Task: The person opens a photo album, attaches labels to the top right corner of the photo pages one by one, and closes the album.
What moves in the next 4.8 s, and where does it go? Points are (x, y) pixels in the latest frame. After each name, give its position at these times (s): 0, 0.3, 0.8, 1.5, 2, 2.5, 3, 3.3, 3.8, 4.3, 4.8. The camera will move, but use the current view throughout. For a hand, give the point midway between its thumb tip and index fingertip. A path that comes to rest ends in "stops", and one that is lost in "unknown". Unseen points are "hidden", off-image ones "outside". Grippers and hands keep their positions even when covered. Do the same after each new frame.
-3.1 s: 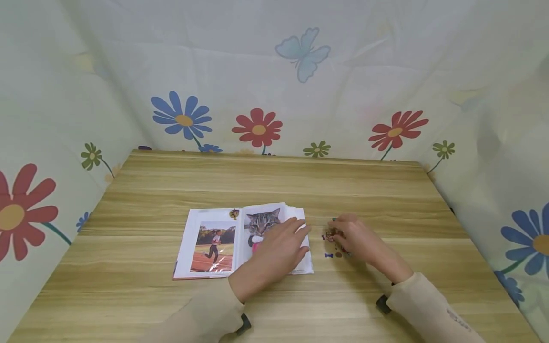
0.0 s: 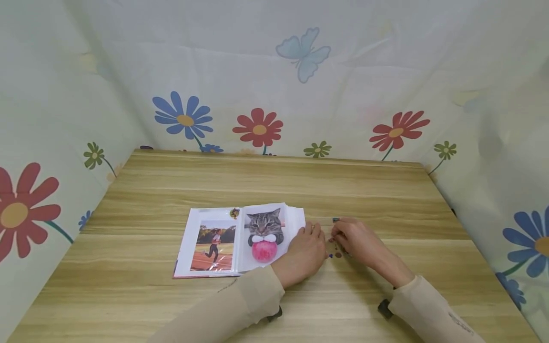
orange cartoon sticker: (332, 238) (334, 239) (340, 238) (341, 229) (337, 219) (324, 216) (305, 215) (298, 214) (286, 208) (281, 209) (279, 210)
left hand: (318, 241) (318, 240) (317, 244) (320, 244) (303, 234) (277, 230) (264, 231) (268, 233) stops
right hand: (327, 235) (330, 236) (336, 235) (335, 224) (329, 213) (316, 213) (298, 212) (290, 209) (279, 203) (274, 204) (271, 207)

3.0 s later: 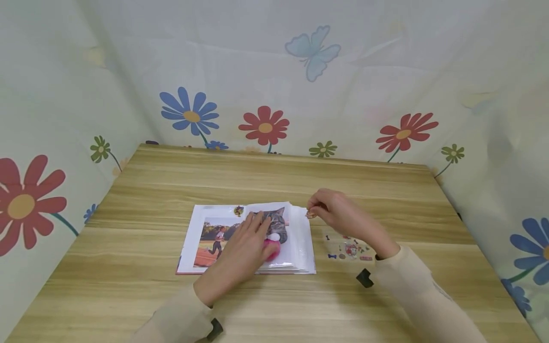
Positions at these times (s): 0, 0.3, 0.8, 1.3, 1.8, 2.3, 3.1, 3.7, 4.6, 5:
orange cartoon sticker: (311, 215) (303, 213) (291, 207) (286, 208) stops
right hand: (303, 212) (295, 209) (283, 202) (278, 203) (275, 205) (275, 203) (276, 220) (275, 214) (274, 217) (277, 208)

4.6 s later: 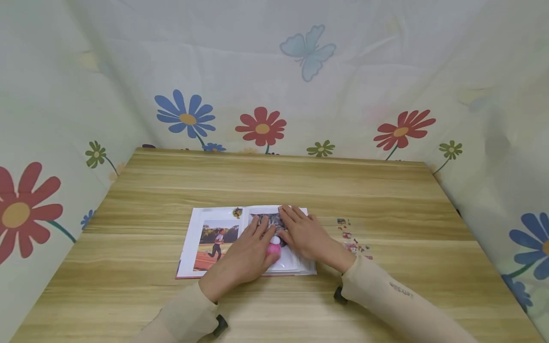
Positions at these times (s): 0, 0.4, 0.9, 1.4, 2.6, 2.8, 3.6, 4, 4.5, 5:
right hand: (273, 219) (275, 209) (273, 221) (277, 210) (274, 221) (274, 219) (275, 212) (278, 210) (276, 213) (282, 204)

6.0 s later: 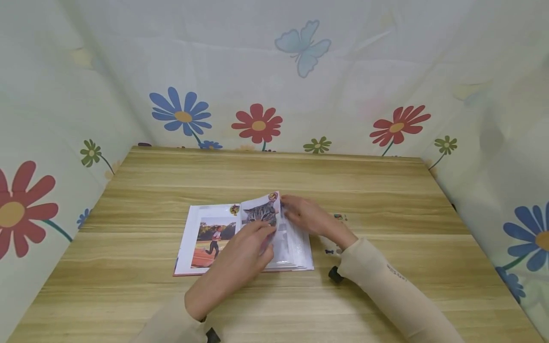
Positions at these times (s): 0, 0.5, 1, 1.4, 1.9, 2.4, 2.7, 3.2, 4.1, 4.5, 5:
left hand: (268, 235) (241, 219) (208, 211) (198, 225) (194, 236) (195, 239) (197, 237) (213, 221) (265, 223) (295, 230) (318, 232)
right hand: (276, 204) (276, 210) (276, 210) (276, 210) (276, 211) (276, 210) (281, 209) (302, 207) (337, 219) (338, 225) (334, 226)

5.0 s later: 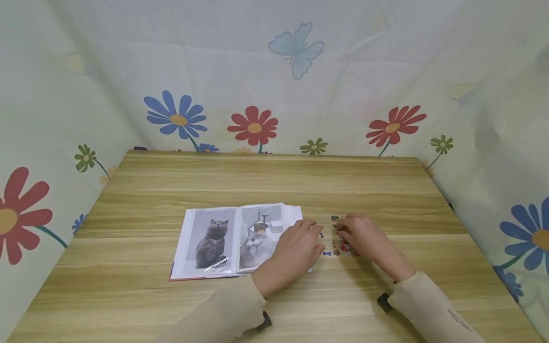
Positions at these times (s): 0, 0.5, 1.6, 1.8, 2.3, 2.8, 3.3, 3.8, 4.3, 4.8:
right hand: (331, 228) (330, 229) (332, 233) (332, 232) (332, 231) (330, 229) (332, 233) (334, 230) (338, 231) (342, 234)

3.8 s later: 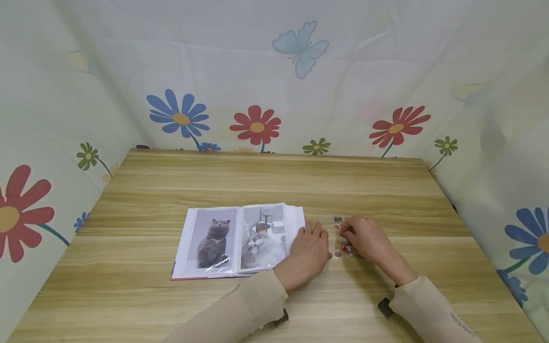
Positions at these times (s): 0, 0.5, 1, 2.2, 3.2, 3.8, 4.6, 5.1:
small red sticker: (341, 233) (346, 234) (349, 235) (351, 237) (331, 217) (309, 213) (271, 206) (249, 204)
left hand: (321, 241) (323, 241) (323, 241) (323, 241) (289, 225) (252, 221) (218, 225) (207, 226)
right hand: (336, 231) (341, 232) (344, 235) (347, 234) (324, 216) (303, 211) (264, 204) (241, 202)

